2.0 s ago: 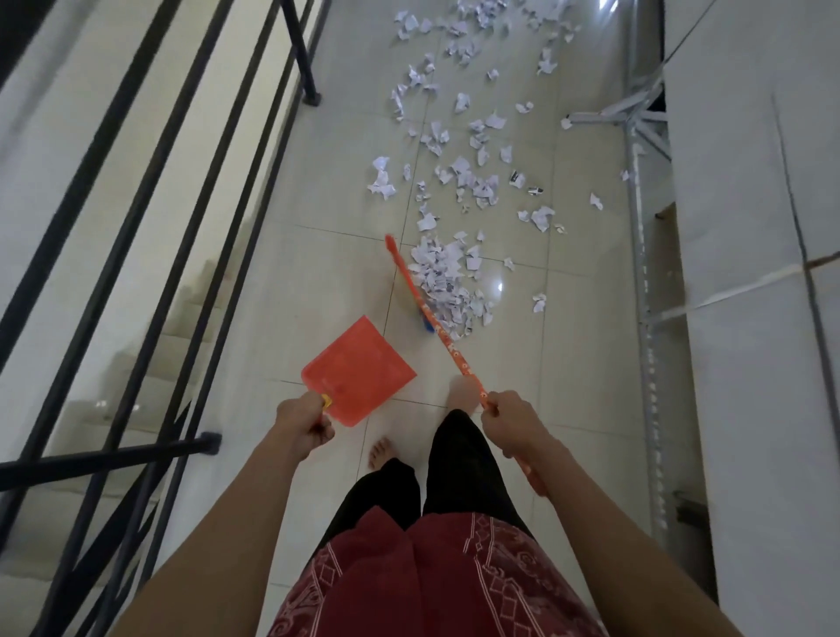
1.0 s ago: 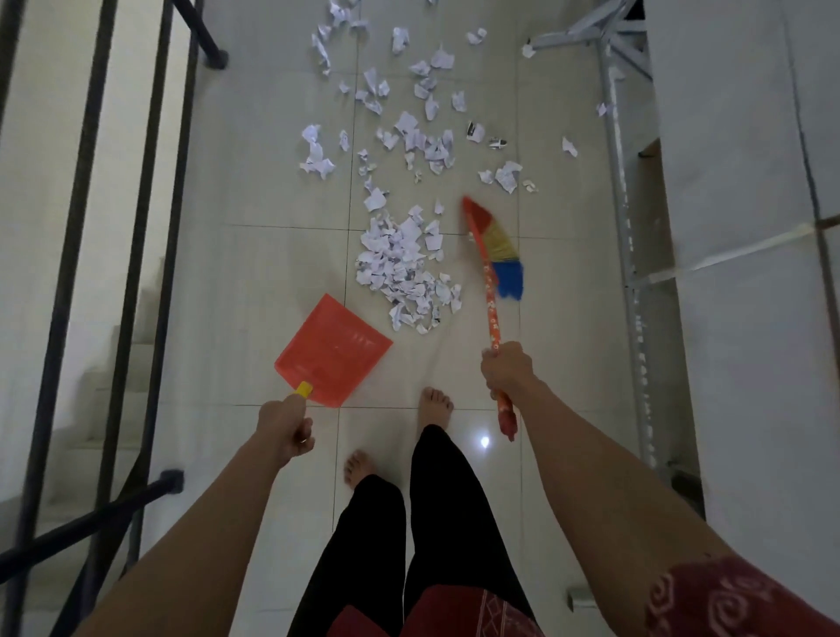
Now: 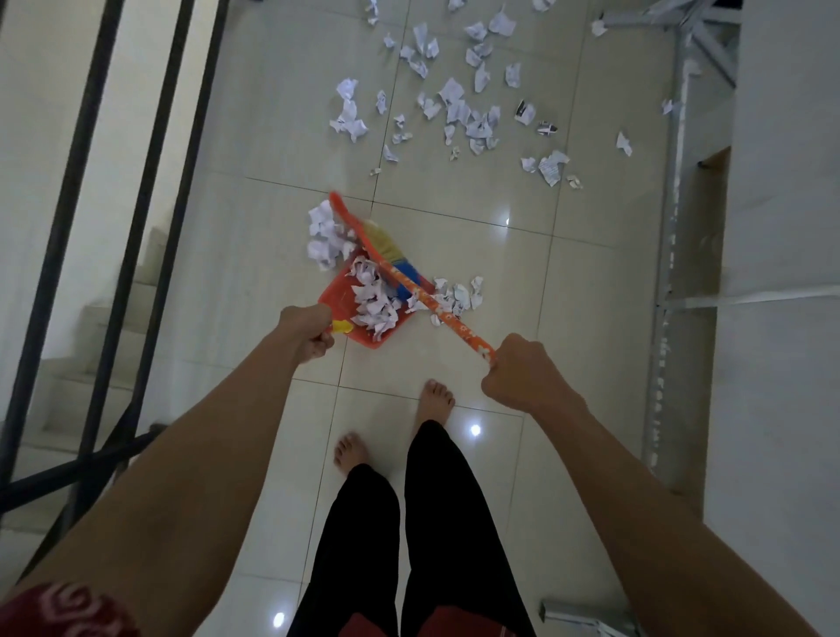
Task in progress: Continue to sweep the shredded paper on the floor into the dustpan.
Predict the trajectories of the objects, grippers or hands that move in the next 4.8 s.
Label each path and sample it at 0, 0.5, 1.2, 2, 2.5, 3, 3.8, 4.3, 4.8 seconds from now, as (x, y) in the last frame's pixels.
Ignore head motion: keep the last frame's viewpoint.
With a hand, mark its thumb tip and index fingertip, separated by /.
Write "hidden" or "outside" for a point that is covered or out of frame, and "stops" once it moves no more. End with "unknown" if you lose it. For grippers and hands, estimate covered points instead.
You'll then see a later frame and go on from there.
red dustpan with yellow handle: (360, 310) (353, 295) (355, 362) (322, 375) (275, 452) (261, 469) (185, 387) (215, 362) (218, 307)
orange broom with multicolored bristles: (409, 286) (488, 282) (454, 348) (441, 369) (404, 449) (365, 464) (294, 296) (230, 214) (242, 210)
pile of white shredded paper: (373, 292) (362, 282) (364, 332) (354, 321) (316, 381) (309, 391) (258, 339) (285, 353) (287, 306)
left hand: (322, 329)/(326, 324) (314, 335)/(301, 342) (297, 408)/(297, 407) (266, 434)/(258, 442) (213, 517)/(206, 531) (197, 559)/(193, 566) (167, 469)/(162, 472) (188, 427)/(192, 432) (187, 376)/(187, 381)
right hand: (489, 369)/(503, 365) (533, 409)/(534, 411) (505, 466)/(510, 470) (489, 523)/(491, 525) (433, 594)/(442, 586) (354, 572)/(339, 578) (334, 419)/(359, 395) (302, 258)/(303, 243) (330, 231)/(329, 229)

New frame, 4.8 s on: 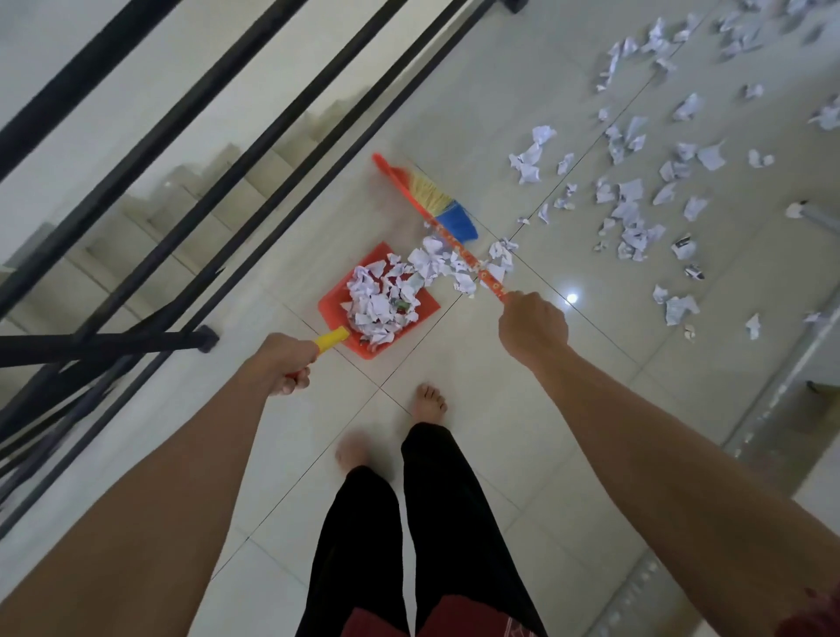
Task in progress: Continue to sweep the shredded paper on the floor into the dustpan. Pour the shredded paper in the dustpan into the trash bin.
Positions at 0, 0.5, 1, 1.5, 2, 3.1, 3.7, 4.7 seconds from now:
red dustpan with yellow handle: (373, 307) (380, 317) (404, 307) (356, 360) (249, 453) outside outside outside
orange broom with multicolored bristles: (454, 244) (461, 321) (502, 328) (502, 359) (435, 440) outside outside outside
pile of white shredded paper: (383, 298) (396, 306) (416, 301) (366, 353) (258, 441) outside outside outside
left hand: (315, 356)/(313, 359) (336, 339)/(332, 347) (341, 371)/(338, 368) (289, 435)/(288, 430) (188, 551)/(186, 546) outside outside outside
right hand: (524, 313)/(518, 305) (534, 392)/(540, 405) (546, 473)/(547, 466) (538, 529)/(522, 548) (488, 585)/(486, 586) outside outside outside

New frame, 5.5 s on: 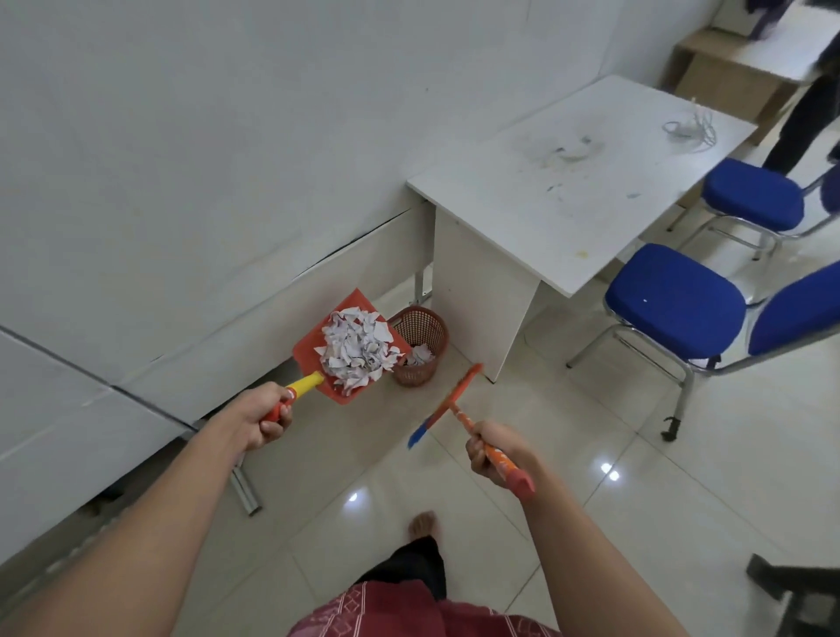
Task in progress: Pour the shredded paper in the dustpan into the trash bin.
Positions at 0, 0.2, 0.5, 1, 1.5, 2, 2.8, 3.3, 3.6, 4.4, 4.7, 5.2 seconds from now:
red dustpan with yellow handle: (346, 352) (355, 336) (372, 312) (399, 282) (413, 270) (423, 273) (428, 272) (436, 270) (437, 260) (437, 252) (428, 245) (364, 314)
orange broom with multicolored bristles: (461, 416) (465, 400) (473, 377) (502, 351) (516, 339) (515, 325) (518, 329) (520, 329) (518, 330) (515, 335) (513, 348) (495, 380)
pile of white shredded paper: (357, 347) (365, 332) (380, 309) (409, 280) (420, 268) (430, 275) (435, 284) (413, 353) stops
left hand: (290, 401)/(289, 397) (300, 381)/(301, 379) (326, 359)/(326, 356) (379, 322)/(380, 325) (410, 319)/(403, 320) (432, 323)/(414, 319) (442, 333)/(415, 318) (451, 334)/(424, 315) (451, 334)/(420, 305) (455, 342)/(424, 307) (446, 337)/(412, 312) (403, 401)/(375, 394)
right hand: (475, 436)/(472, 434) (476, 412)/(476, 410) (486, 382)/(482, 376) (518, 354)/(512, 352) (528, 345)/(527, 339) (525, 335)/(523, 327) (530, 337)/(525, 329) (530, 338)/(526, 330) (529, 340)/(526, 330) (530, 346)/(526, 337) (519, 359)/(523, 367) (521, 402)/(511, 390)

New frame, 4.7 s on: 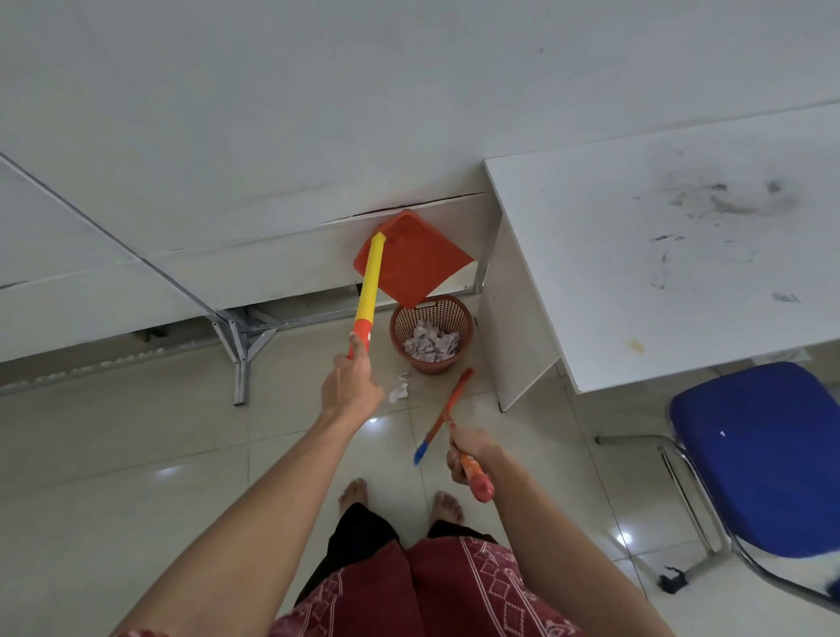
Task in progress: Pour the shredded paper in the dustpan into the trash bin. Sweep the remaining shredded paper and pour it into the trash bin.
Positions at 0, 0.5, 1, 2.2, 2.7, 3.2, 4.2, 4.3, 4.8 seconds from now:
red dustpan with yellow handle: (406, 261) (304, 306) (239, 414) (270, 450) (262, 454) (262, 454) (260, 456) (257, 460) (230, 431)
orange broom with multicolored bristles: (450, 423) (406, 446) (354, 425) (311, 419) (300, 443) (301, 394) (303, 446) (308, 439) (331, 468)
left hand: (368, 376)/(348, 329) (291, 417)/(275, 393) (222, 481)/(229, 481) (219, 498)/(228, 487) (239, 482)/(238, 481) (236, 491)/(238, 487) (225, 506)/(230, 502) (218, 511)/(221, 507) (163, 472)/(161, 464)
right hand: (451, 438)/(443, 452) (408, 491)/(423, 465) (339, 478)/(356, 455) (305, 474)/(315, 460) (319, 511)/(329, 497) (315, 460)/(324, 443) (358, 531)/(361, 521) (351, 533)/(357, 526) (367, 550)/(362, 567)

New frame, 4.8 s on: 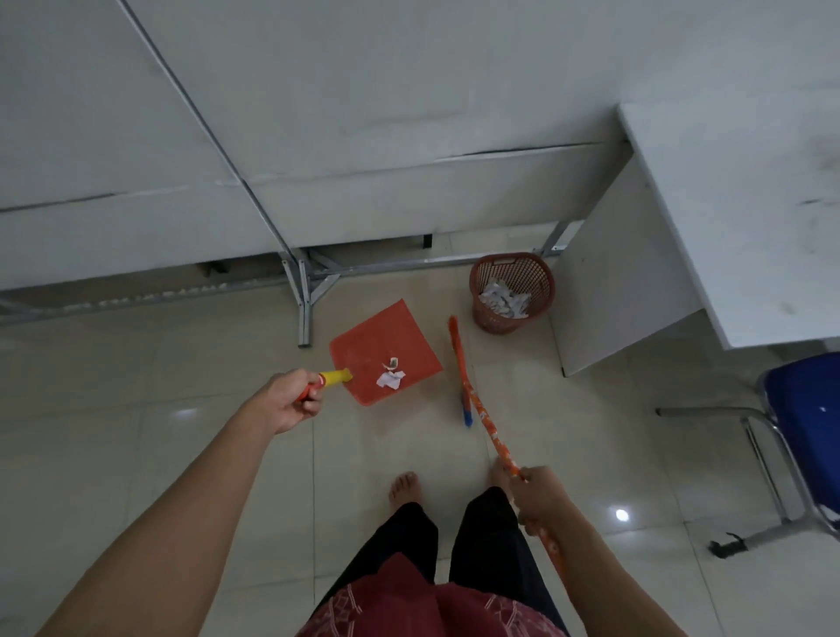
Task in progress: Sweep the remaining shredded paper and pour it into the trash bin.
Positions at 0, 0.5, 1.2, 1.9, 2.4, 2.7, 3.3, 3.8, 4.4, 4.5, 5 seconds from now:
red dustpan with yellow handle: (381, 355) (462, 266) (578, 213) (568, 205) (371, 253) (217, 381) outside outside outside outside outside
orange broom with multicolored bristles: (475, 401) (513, 414) (561, 403) (558, 395) (468, 398) (354, 398) (109, 398) outside outside outside outside
left hand: (318, 387)/(318, 380) (398, 304)/(395, 301) (527, 320)/(519, 267) (521, 315)/(507, 267) (365, 362)/(357, 352) (237, 426)/(231, 427) (74, 560)/(54, 556) outside outside outside outside
right hand: (520, 479)/(516, 494) (524, 447)/(529, 438) (566, 425)/(572, 431) (560, 418)/(560, 418) (466, 411)/(477, 421) (363, 437)/(365, 440) (189, 423)/(211, 432) (81, 378)/(112, 379) outside outside outside

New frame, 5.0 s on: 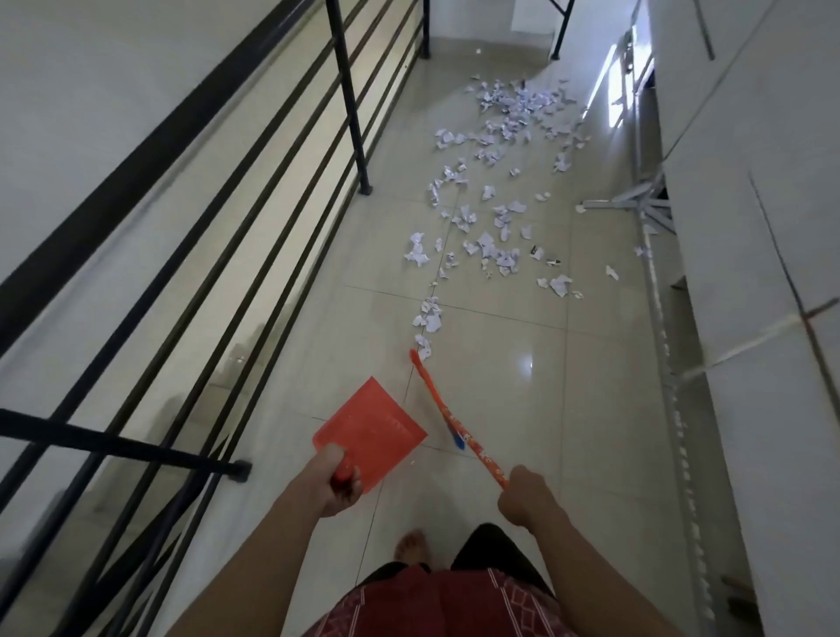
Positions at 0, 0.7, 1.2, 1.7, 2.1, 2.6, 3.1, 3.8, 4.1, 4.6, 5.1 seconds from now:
red dustpan with yellow handle: (367, 435) (419, 297) (412, 257) (382, 229) (385, 200) (385, 171) (408, 138) (396, 129) (403, 134) (436, 154) (442, 180)
orange broom with multicolored bristles: (459, 429) (480, 283) (458, 241) (440, 219) (435, 189) (406, 148) (457, 132) (440, 109) (469, 129) (517, 145) (543, 187)
loose white paper scraps: (495, 255) (495, 255) (495, 255) (495, 255) (465, 166) (465, 147) (472, 131) (457, 112) (477, 126) (502, 143) (516, 176)
left hand: (352, 454)/(359, 462) (406, 333)/(409, 335) (400, 289)/(401, 288) (371, 250)/(374, 246) (363, 227)/(366, 227) (374, 189)/(377, 186) (392, 155)/(395, 152) (378, 139)/(379, 133) (388, 143)/(391, 139) (402, 158)/(409, 157) (417, 180)/(423, 181)
right hand: (510, 494)/(511, 488) (516, 312)/(513, 309) (499, 270)/(502, 272) (479, 240)/(478, 239) (465, 219)/(468, 219) (441, 174)/(438, 183) (473, 159)/(473, 164) (443, 135)/(442, 134) (451, 155)/(458, 157) (485, 184)/(495, 190) (522, 213)/(533, 218)

